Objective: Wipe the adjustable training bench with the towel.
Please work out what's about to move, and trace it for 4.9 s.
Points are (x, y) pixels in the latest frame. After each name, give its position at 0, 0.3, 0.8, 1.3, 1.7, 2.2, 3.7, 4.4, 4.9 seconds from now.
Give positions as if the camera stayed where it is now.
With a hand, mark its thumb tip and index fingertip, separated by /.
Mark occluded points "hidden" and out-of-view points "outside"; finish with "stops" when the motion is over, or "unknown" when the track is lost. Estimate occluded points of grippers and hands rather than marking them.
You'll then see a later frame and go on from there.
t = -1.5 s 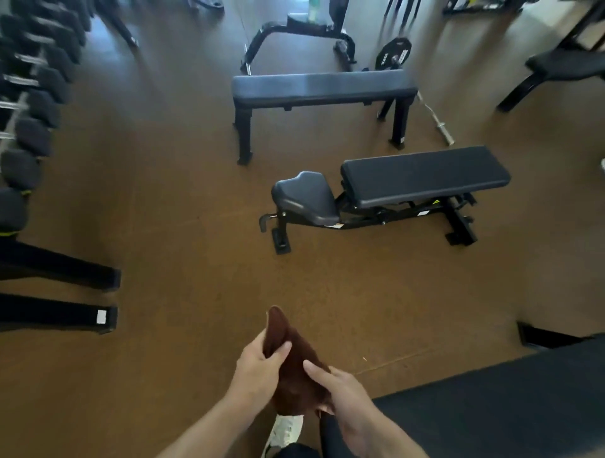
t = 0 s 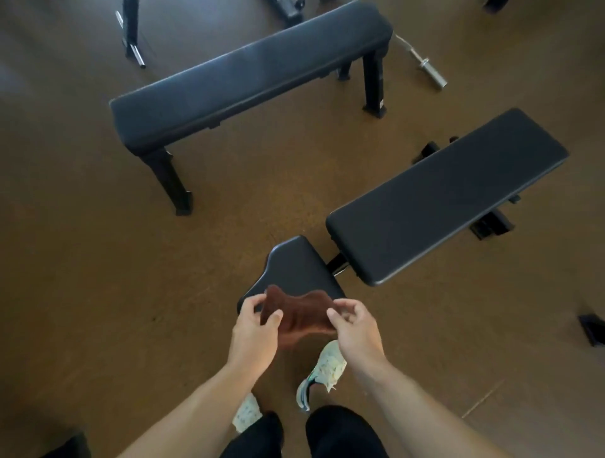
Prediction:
brown towel: (301, 315) (287, 278) (285, 288) (285, 293) (299, 256) (296, 252) (304, 262) (313, 263) (307, 284)
left hand: (277, 309)/(269, 295) (263, 281)/(255, 266) (245, 275)/(240, 276) (241, 278)/(247, 277) (244, 276)/(251, 276) (243, 274)/(246, 272) (271, 264)/(262, 265) stops
right hand: (331, 307)/(333, 302) (302, 308)/(304, 297) (263, 279)/(282, 263) (265, 294)/(274, 277) (282, 252)/(296, 241) (280, 243)/(293, 235) (291, 254)/(305, 243) (302, 252)/(314, 241) (290, 284)/(300, 267)

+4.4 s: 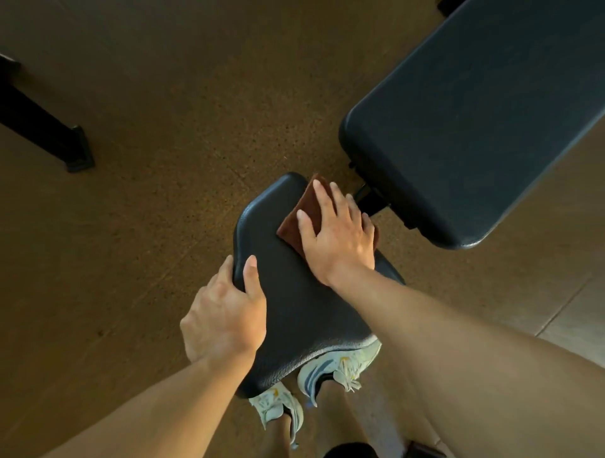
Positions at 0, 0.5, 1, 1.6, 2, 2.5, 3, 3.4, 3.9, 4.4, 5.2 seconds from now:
brown towel: (327, 226) (329, 277) (322, 287) (279, 209) (234, 274) (302, 312) (377, 289) (374, 286) (366, 326) (268, 362) (247, 287)
left hand: (253, 256)/(234, 251) (251, 254)/(233, 251) (248, 256)/(233, 250) (160, 267)/(150, 258) (118, 327)/(107, 314) (243, 237)/(228, 224) (270, 251)/(231, 230) (273, 250)/(231, 228) (267, 249)/(228, 229) (245, 242)/(234, 231) (163, 343)/(187, 336)
right hand: (302, 210)/(320, 180) (295, 285)/(305, 242) (289, 300)/(299, 261) (230, 200)/(255, 184) (185, 298)/(193, 288) (258, 301)/(288, 267) (352, 275)/(378, 254) (362, 265)/(386, 248) (386, 307)/(406, 319) (235, 366)/(276, 332) (194, 298)/(205, 260)

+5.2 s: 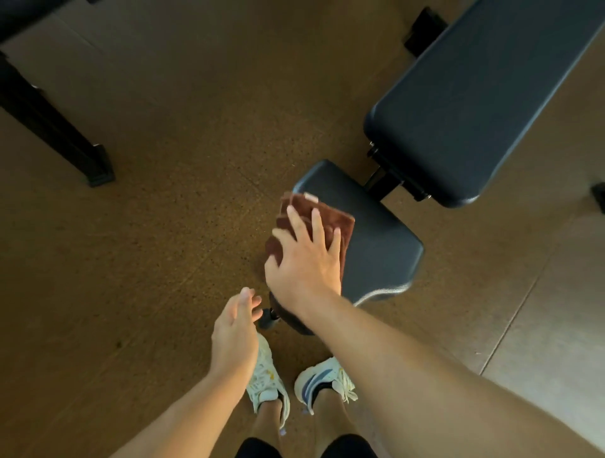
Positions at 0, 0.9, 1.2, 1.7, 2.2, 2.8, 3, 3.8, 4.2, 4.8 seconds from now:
brown towel: (310, 241) (450, 141) (421, 112) (443, 140) (393, 112) (453, 143) (409, 117) (484, 90) (460, 47) (504, 44)
left hand: (246, 290)/(260, 289) (400, 233)/(353, 179) (417, 245)/(359, 183) (419, 241)/(362, 186) (417, 249)/(357, 181) (434, 172)/(405, 171) (440, 154)/(404, 154) (433, 103)/(395, 111) (453, 91)/(404, 102) (465, 83)/(405, 102)
right hand: (269, 251)/(270, 224) (421, 155)/(435, 120) (397, 126)/(391, 91) (437, 175)/(413, 132) (379, 115)/(359, 89) (448, 167)/(418, 143) (399, 123)/(374, 96) (486, 107)/(465, 83) (454, 64)/(437, 37) (490, 56)/(480, 23)

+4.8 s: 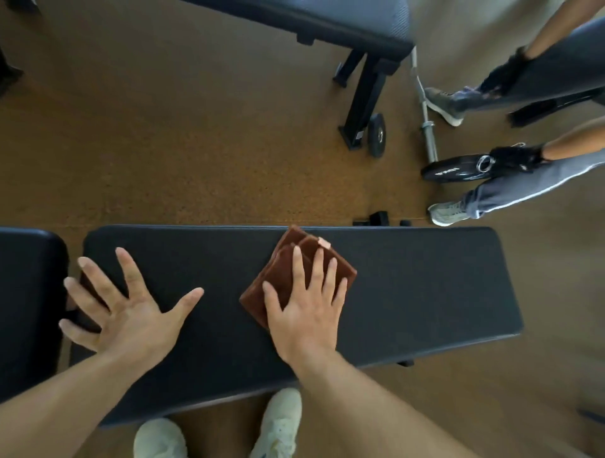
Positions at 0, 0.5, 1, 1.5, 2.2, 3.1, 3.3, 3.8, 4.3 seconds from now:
brown towel: (298, 283) (319, 347) (366, 320) (384, 258) (402, 262) (448, 308) (445, 261) (483, 318) (474, 240)
left hand: (209, 284)/(120, 246) (213, 290)/(125, 249) (310, 305)/(287, 259) (344, 281)/(309, 244) (348, 285)/(310, 246) (373, 303)/(318, 244) (371, 303)/(326, 239) (449, 322)/(418, 252) (470, 349)/(441, 271)
right hand: (268, 281)/(298, 246) (297, 359)/(308, 320) (351, 324)/(361, 291) (370, 264)/(375, 237) (395, 270)/(398, 246) (435, 314)/(444, 286) (433, 261)/(441, 237) (474, 323)/(476, 296) (476, 229)/(472, 215)

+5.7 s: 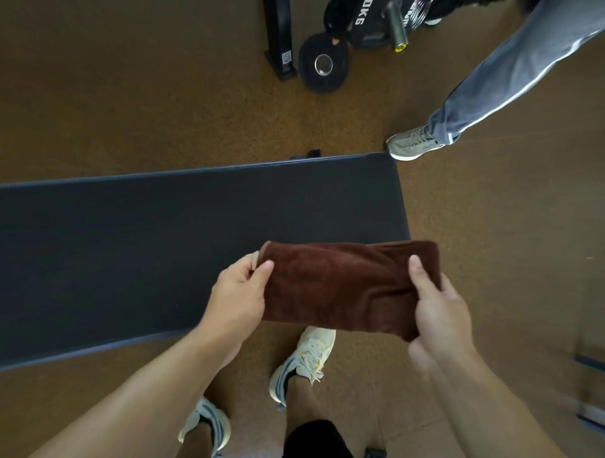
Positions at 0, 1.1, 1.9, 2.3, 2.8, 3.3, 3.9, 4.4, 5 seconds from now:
brown towel: (348, 287) (336, 216) (332, 241) (23, 271) (326, 219) (377, 264) (250, 243) outside (222, 250)
left hand: (268, 258)/(287, 257) (267, 309)/(227, 207) (212, 289)/(190, 221) outside (242, 280)/(208, 207) (299, 297)/(244, 208) (61, 285)/(41, 225) outside (85, 301)/(27, 219)
right hand: (410, 252)/(408, 253) (330, 190)/(379, 170) (308, 212)/(346, 194) outside (308, 182)/(308, 150) (361, 263)/(376, 240) (230, 209)/(268, 189) outside (203, 243)/(212, 204)

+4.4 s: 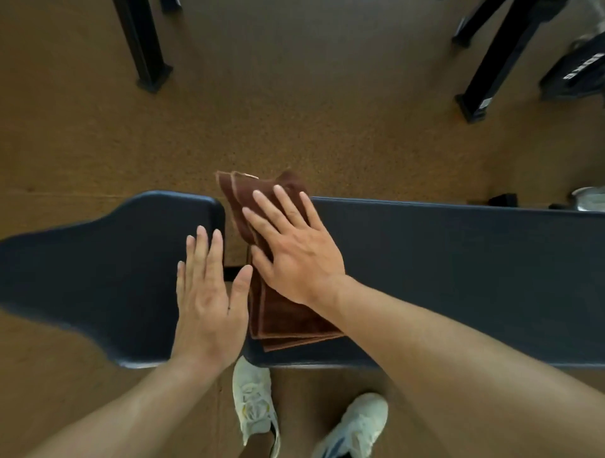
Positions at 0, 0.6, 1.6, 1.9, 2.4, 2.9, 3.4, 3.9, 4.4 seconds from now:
brown towel: (282, 262) (565, 293) (346, 300) (262, 289) (166, 277) (131, 245) (156, 220) (84, 244) (48, 258)
left hand: (246, 267)/(216, 227) (467, 319)/(421, 235) (249, 314)/(254, 293) (210, 394)/(222, 344) (112, 357)/(107, 371) (58, 234)/(21, 213) (72, 277)/(21, 215) (40, 294)/(31, 209) (9, 226)/(29, 191)
right hand: (254, 246)/(250, 210) (550, 282)/(547, 245) (310, 308)/(350, 276) (239, 302)/(266, 265) (158, 302)/(163, 274) (104, 208)/(127, 188) (149, 168)/(160, 199) (62, 199)/(83, 228) (36, 277)/(58, 242)

